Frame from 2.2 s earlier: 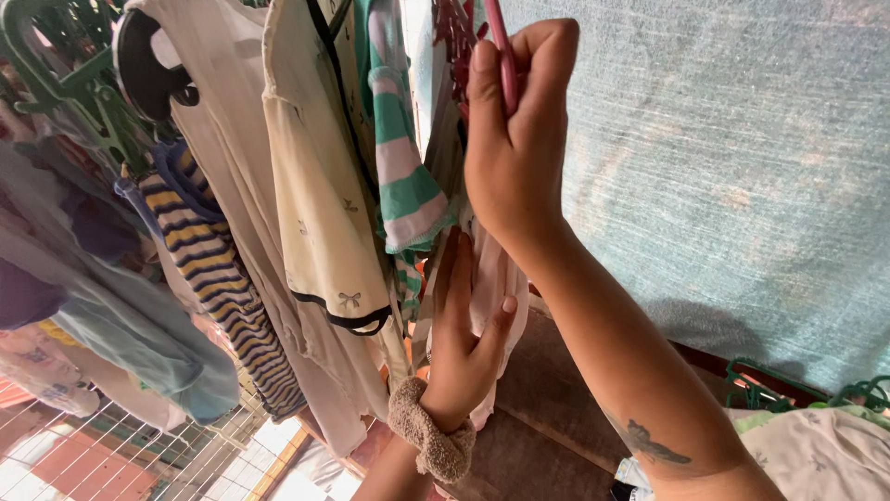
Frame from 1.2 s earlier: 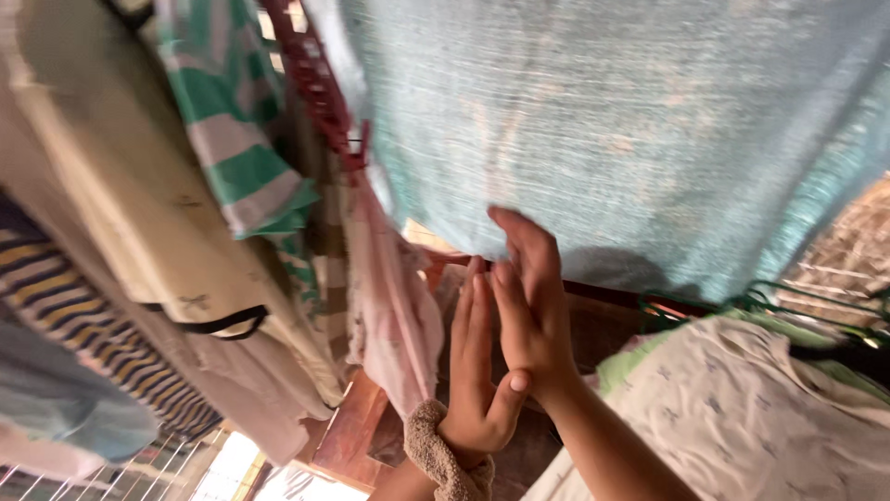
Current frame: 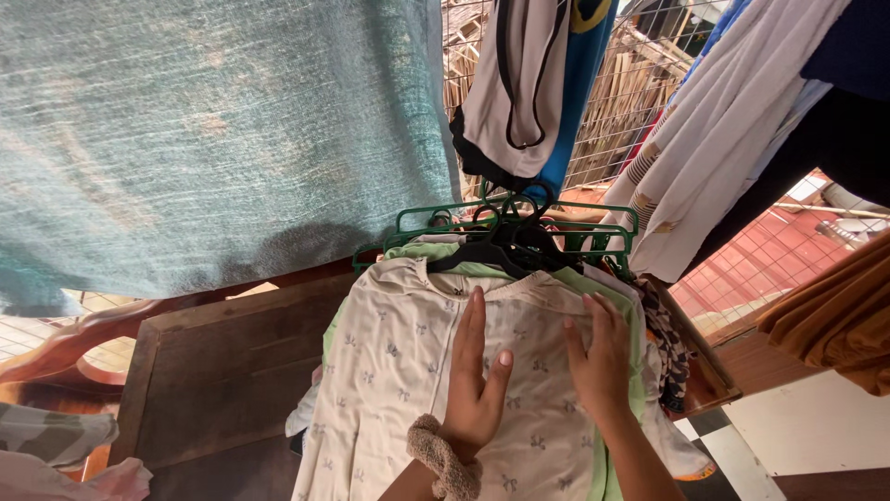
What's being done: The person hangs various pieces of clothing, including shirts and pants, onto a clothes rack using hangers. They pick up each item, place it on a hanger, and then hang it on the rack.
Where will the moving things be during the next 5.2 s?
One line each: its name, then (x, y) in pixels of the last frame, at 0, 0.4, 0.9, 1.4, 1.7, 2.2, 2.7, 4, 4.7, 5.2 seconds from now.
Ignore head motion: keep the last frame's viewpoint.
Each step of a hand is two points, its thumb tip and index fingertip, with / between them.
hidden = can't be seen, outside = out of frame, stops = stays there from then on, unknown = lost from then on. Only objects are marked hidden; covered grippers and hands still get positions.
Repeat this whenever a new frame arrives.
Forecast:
cream bow-print pants on black hanger: (424, 376) (425, 367) (403, 382) (186, 471) outside outside outside outside outside outside
red clip hanger with pink garments: (70, 476) (70, 476) (70, 476) (70, 476) (70, 476) (70, 476) (70, 476) outside outside outside
left hand: (508, 350)/(479, 293) (512, 334)/(484, 286) (480, 339)/(442, 292) (305, 389)/(184, 359) (142, 425)/outside outside outside outside outside outside
right hand: (568, 321)/(587, 297) (570, 328)/(580, 305) (536, 350)/(534, 329) (355, 364)/(343, 323) outside unknown

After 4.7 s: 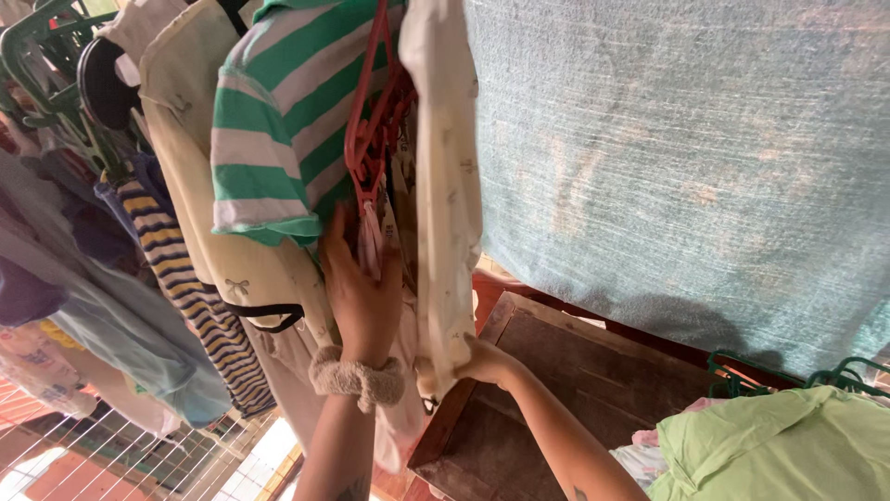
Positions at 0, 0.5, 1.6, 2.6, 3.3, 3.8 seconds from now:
cream bow-print pants on black hanger: (445, 181) (426, 260) outside stops
red clip hanger with pink garments: (373, 181) (383, 380) (362, 76) (89, 280) stops
green striped polo shirt: (285, 132) (286, 133) (282, 134) (251, 114) outside outside
cream shirt with black trim: (202, 195) (202, 195) (202, 195) (202, 195) (240, 218) (230, 221)
white sleeveless garment on black hanger: (160, 56) (160, 56) (160, 56) (160, 56) (160, 56) (123, 237)
green clip hanger with yellow-navy striped garment: (139, 209) (139, 209) (139, 209) (121, 257) (55, 230) (87, 234)
left hand: (388, 245)/(338, 203) (373, 128)/(369, 97) (385, 127)/(352, 87) (131, 55)/(98, 64) (35, 17)/(17, 11) (48, 39)/(43, 40)
right hand: (443, 374)/(458, 331) (346, 126)/(375, 31) (346, 107)/(359, 48) (316, 80)/(296, 21) (136, 58)/(135, 6) (61, 105)/(50, 53)

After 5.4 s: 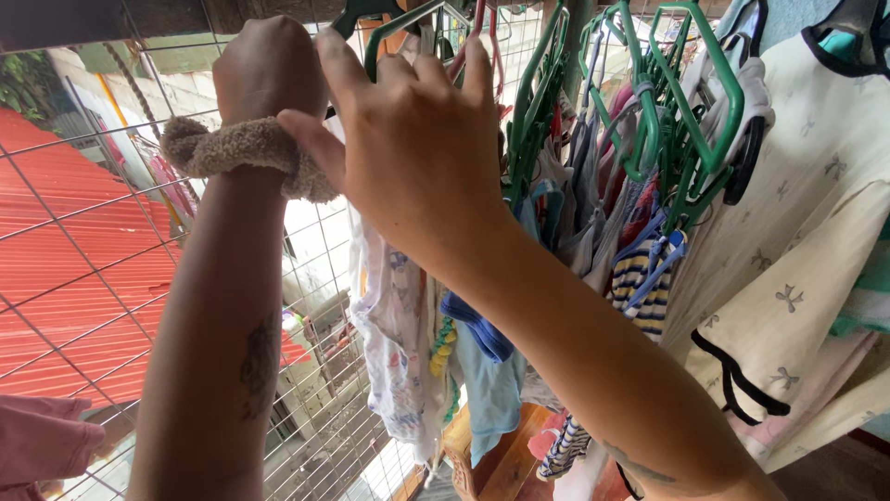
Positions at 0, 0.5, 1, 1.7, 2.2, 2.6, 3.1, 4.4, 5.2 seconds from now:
green striped polo shirt: (869, 285) (869, 285) (869, 285) (869, 285) (869, 285) (869, 285) (869, 285) (869, 285) outside
white sleeveless garment on black hanger: (737, 139) (737, 139) (737, 139) (737, 139) (737, 139) (737, 139) (737, 139) (737, 139) (862, 225)
green clip hanger with yellow-navy striped garment: (661, 230) (661, 230) (661, 230) (661, 230) (796, 158) (786, 192) (777, 190) (740, 243) (786, 212)
green clip hanger with blue garments: (515, 223) (515, 223) (515, 223) (515, 223) (590, 262) (550, 228) (565, 219) (569, 162) (626, 263)
green clip hanger with gray garments: (605, 181) (605, 181) (605, 181) (605, 181) (654, 182) (622, 196) (621, 210) (735, 189) (735, 189)
red clip hanger with pale baby clothes: (476, 56) (468, 26) (481, 178) (477, 169) (437, 164) stops
green clip hanger with printed white garment: (387, 250) (406, 217) (381, 191) outside stops
white tank top on black hanger: (348, 181) (351, 188) (230, 87) (307, 64) (307, 64) (307, 64) (307, 64) (307, 64) hidden
left hand: (314, 52)/(301, 70) outside (361, 26)/(345, 20) outside (653, 88)/(616, 19) (585, 28)/(549, 68) (580, 18)/(538, 42) (708, 25)/(697, 4) (816, 86)/(801, 95)
right hand: (291, 112)/(336, 20) (420, 132)/outside (501, 103)/(510, 34) (525, 116)/(591, 20) (678, 99)/(731, 37) (677, 88)/(686, 46) (660, 82)/(670, 52) (789, 60)/(832, 2) outside

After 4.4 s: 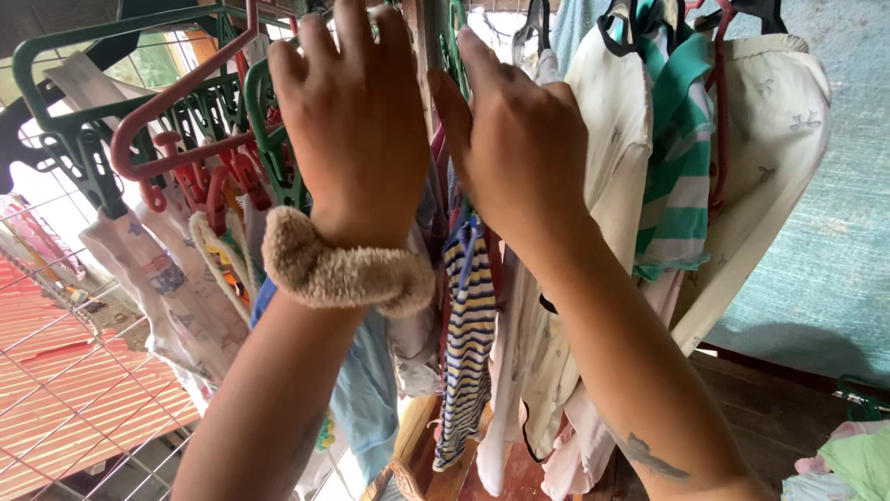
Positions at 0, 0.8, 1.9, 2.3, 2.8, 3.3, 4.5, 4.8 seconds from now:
cream bow-print pants on black hanger: (758, 181) (758, 181) (758, 181) (758, 181) (758, 181) (758, 181) (710, 212) (718, 208)
red clip hanger with pink garments: (716, 181) (716, 181) (700, 153) (675, 159) (666, 165) (751, 53) (709, 87) (748, 73)
green striped polo shirt: (677, 167) (745, 112) (719, 71) (708, 64) (727, 61) (736, 68) stops
cream shirt with black trim: (612, 174) (612, 174) (612, 174) (572, 174) (596, 178) (705, 186) stops
white sleeveless garment on black hanger: (517, 313) (550, 204) (625, 134) stops
green clip hanger with yellow-navy striped garment: (469, 230) (487, 200) stops
green clip hanger with blue garments: (285, 181) (309, 254) stops
left hand: (393, 62)/(373, 47) (522, 100)/(516, 107) (702, 113)/(683, 69) (661, 96)/(645, 111) (660, 106)/(650, 118) (812, 118)/(792, 82) (685, 142)/(678, 150) (695, 128)/(687, 122)
right hand: (458, 85)/(471, 42) (669, 95)/(685, 50) (733, 146)/(763, 104) (725, 150)/(756, 95) (729, 153)/(727, 95) (820, 119)/(877, 72) (770, 109)/(782, 92) (772, 102)/(806, 73)

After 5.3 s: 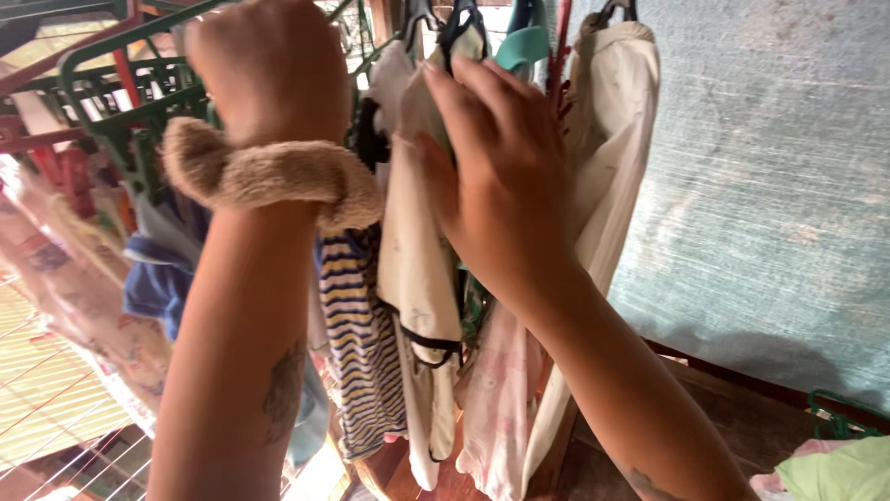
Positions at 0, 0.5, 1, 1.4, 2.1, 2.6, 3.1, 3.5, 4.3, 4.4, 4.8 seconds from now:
cream bow-print pants on black hanger: (605, 195) (605, 195) (605, 195) (605, 195) (605, 195) (605, 195) (605, 195) (605, 195) (647, 238) (653, 237) (663, 244)
red clip hanger with pink garments: (559, 104) (559, 104) (559, 104) (559, 104) (559, 104) (567, 173) (558, 170) (568, 164) (611, 98) (609, 88) (613, 73)
green striped polo shirt: (521, 56) (521, 56) (521, 56) (521, 56) (521, 56) (544, 82) (534, 74) (559, 58) (563, 115) (563, 113) (576, 126)
cream shirt with black trim: (417, 237) (417, 237) (412, 284) (445, 278) (470, 355) (475, 346) (478, 344) (494, 359) (564, 229) stops
white sleeveless garment on black hanger: (389, 104) (386, 100) (410, 159) (418, 156) (398, 136) stops
green clip hanger with yellow-navy striped garment: (348, 244) (346, 232) (327, 210) stops
left hand: (310, 24)/(299, 50) (305, 55)/(304, 61) (366, 38)/(352, 29) (384, 77)/(378, 98) (534, 103)/(485, 107) (519, 96)/(495, 120) (510, 97)/(484, 112) (520, 85)/(490, 81) (582, 129)/(562, 101) (578, 126)/(570, 124) (600, 121)/(589, 129)
right hand: (419, 137)/(444, 73) (358, 134)/(394, 81) (406, 120)/(438, 109) (475, 118)/(464, 54) (572, 143)/(598, 79) (568, 145)/(586, 103) (565, 146)/(575, 96) (573, 126)/(588, 83) (707, 122)/(738, 62) (718, 119)/(751, 58) (707, 110)/(741, 51)

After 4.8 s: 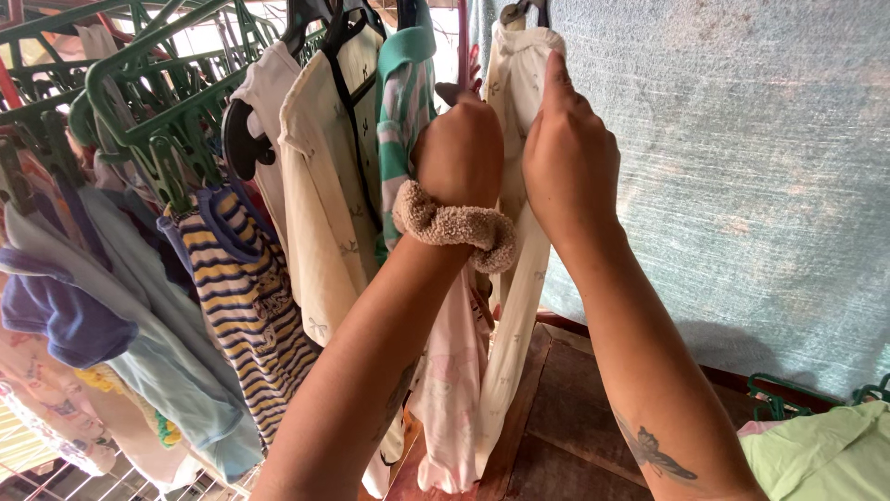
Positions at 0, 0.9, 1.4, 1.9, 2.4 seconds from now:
cream bow-print pants on black hanger: (520, 230) (530, 251) (514, 203) stops
red clip hanger with pink garments: (470, 77) (460, 385) (460, 385) hidden hidden
left hand: (474, 121)/(466, 128) (496, 104)/(457, 33) (712, 142)/(694, 70) outside outside
right hand: (546, 107)/(564, 54) (527, 120)/(574, 60) (734, 162)/(812, 107) outside outside

